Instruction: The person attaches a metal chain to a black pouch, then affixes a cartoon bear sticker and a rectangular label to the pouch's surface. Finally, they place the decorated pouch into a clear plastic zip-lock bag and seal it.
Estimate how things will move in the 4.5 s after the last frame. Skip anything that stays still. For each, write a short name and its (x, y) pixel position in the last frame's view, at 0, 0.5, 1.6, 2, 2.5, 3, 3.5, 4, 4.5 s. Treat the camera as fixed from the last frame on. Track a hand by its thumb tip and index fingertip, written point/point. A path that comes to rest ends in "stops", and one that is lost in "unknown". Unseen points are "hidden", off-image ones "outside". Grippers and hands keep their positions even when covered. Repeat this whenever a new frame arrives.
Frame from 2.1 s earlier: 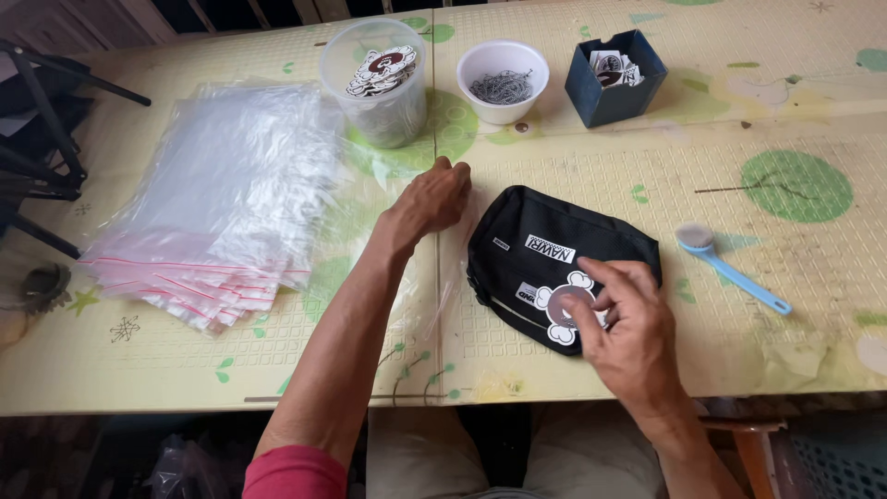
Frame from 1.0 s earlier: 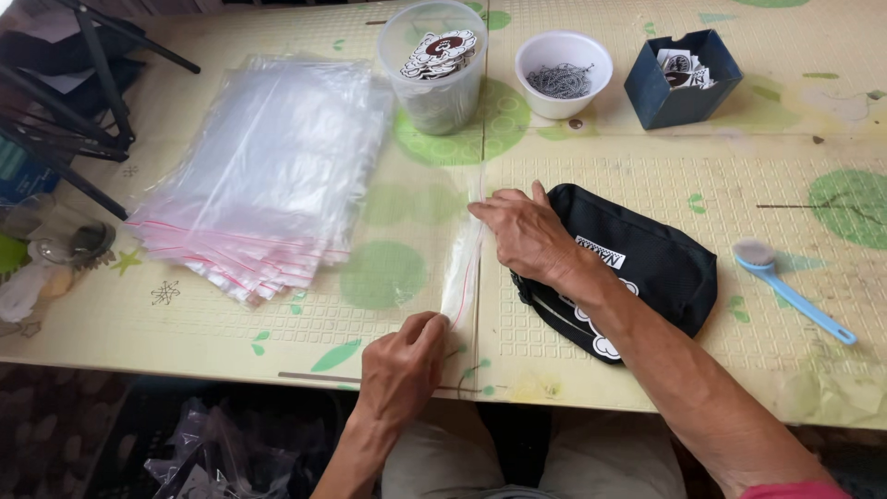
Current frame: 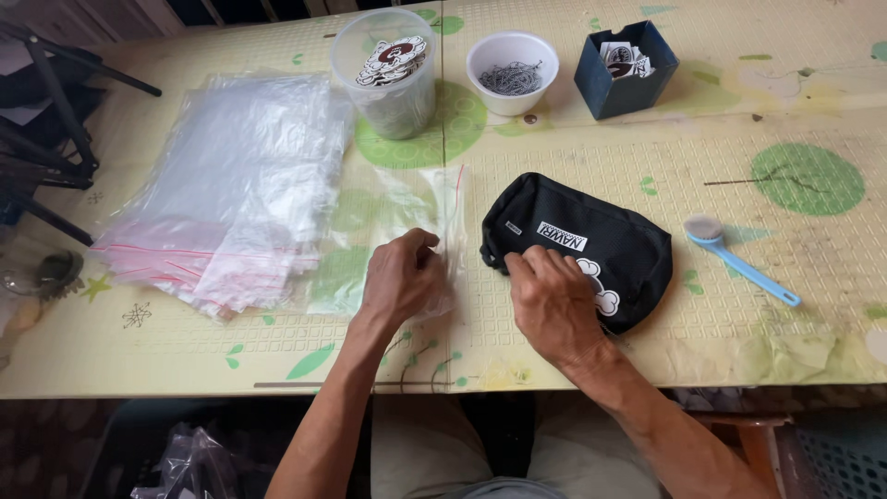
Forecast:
black zippered pouch with bear tag: (578, 252) (555, 266) (514, 242) (508, 247) (475, 246) (387, 241) (435, 249) (527, 257) (488, 248)
clear plastic zip-lock bag: (388, 240) (395, 241) (381, 236) (386, 242) (415, 239) (389, 238) (433, 245) (532, 260) (504, 250)
left hand: (431, 260)/(435, 246) (445, 252)/(452, 237) (453, 245)/(450, 224) (470, 252)/(462, 238) (470, 243)/(466, 238) (465, 248)/(454, 213) (557, 268)/(555, 232) (440, 214)/(418, 202) (368, 270)/(364, 263)
right hand: (516, 277)/(511, 260) (527, 311)/(502, 302) (477, 285)/(462, 279) (577, 251)/(580, 235) (556, 248)/(553, 237) (466, 212)/(465, 236) (534, 229)/(531, 248) (640, 259)/(635, 270) (587, 246)/(587, 244)

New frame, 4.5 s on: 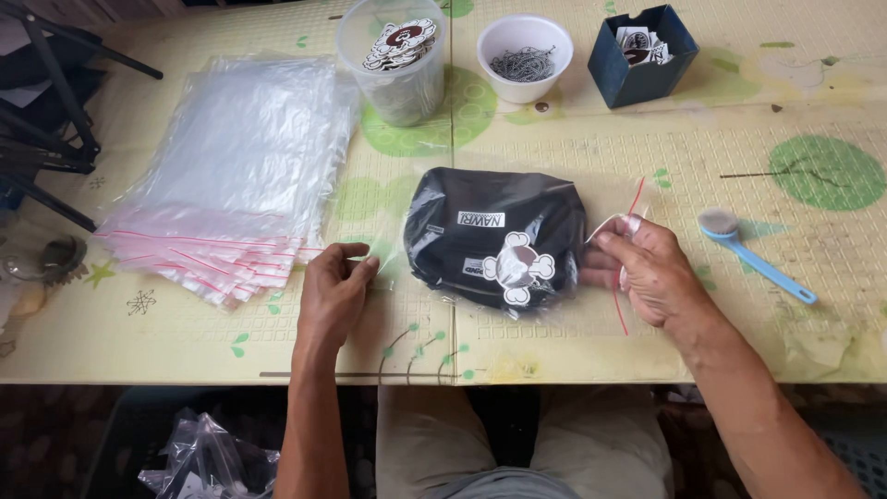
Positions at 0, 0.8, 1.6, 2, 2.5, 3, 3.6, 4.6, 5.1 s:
black zippered pouch with bear tag: (495, 238) (451, 241) stops
clear plastic zip-lock bag: (513, 241) (491, 244) stops
left hand: (374, 260)/(369, 252) (368, 277)/(327, 252) (468, 237)/(472, 199) (505, 227)/(491, 195) (624, 305)/(604, 239) (592, 163)/(592, 129) (597, 165)/(587, 139) stops
right hand: (597, 238)/(596, 236) (608, 217)/(627, 179) (456, 239)/(476, 195) (541, 172)/(548, 149) (599, 172)/(596, 164) (616, 158)/(622, 145) (611, 153)/(618, 143) (610, 164)/(621, 156) (609, 168)/(624, 163)

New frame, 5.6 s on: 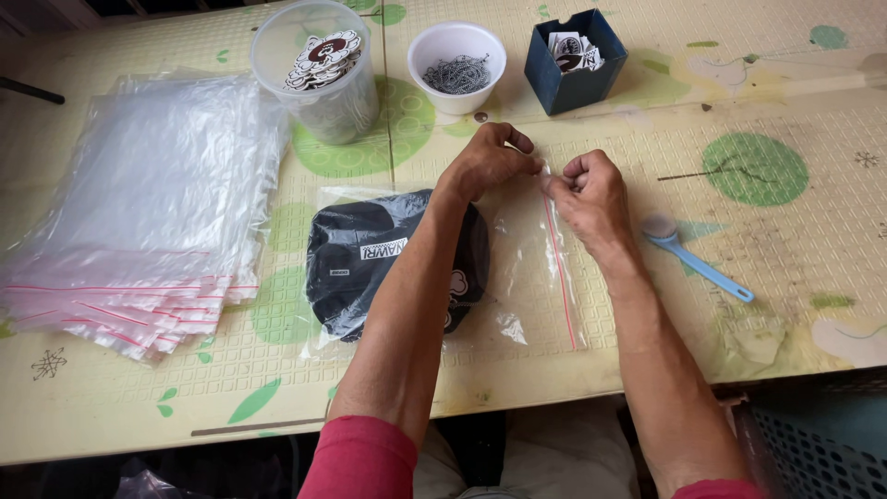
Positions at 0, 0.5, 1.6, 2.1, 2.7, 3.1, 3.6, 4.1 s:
right hand: (551, 184)/(567, 179) (549, 186)/(566, 186) (552, 205)/(566, 198) (555, 212)/(570, 204) (557, 224)/(571, 215) (562, 230)/(578, 223) (562, 242)/(577, 234) (567, 250)/(581, 242)

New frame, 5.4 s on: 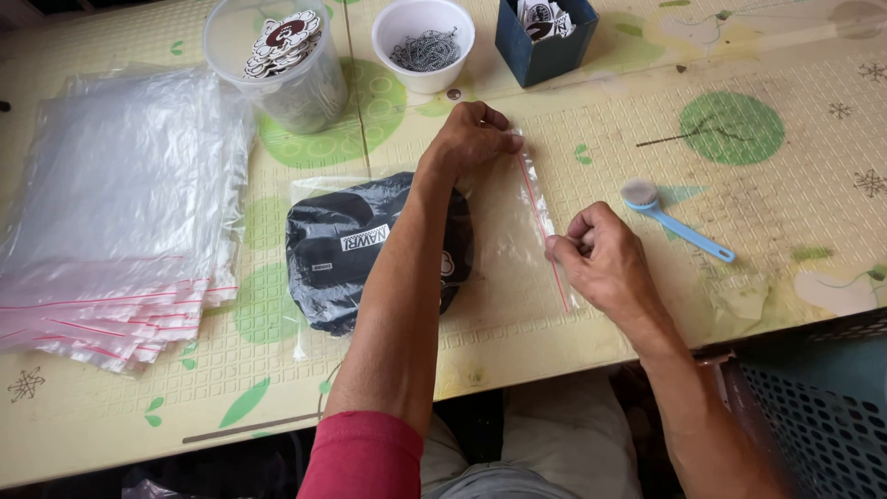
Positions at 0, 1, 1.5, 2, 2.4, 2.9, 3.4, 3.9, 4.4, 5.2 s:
left hand: (519, 145)/(505, 128) (520, 145)/(505, 128) (520, 145)/(505, 128) (521, 146)/(505, 129) (521, 146)/(505, 128) (522, 145)/(506, 128) (523, 144)/(506, 127) (523, 144)/(506, 131) (521, 133)/(517, 134) (523, 136)/(518, 141)
right hand: (557, 244)/(574, 240) (560, 255)/(576, 256) (566, 264)/(583, 261) (559, 270)/(574, 271) (563, 277)/(582, 276) (568, 282)/(584, 281) (572, 289)/(589, 286) (568, 300)/(593, 302) (562, 219)/(575, 214) (531, 162)/(537, 154)

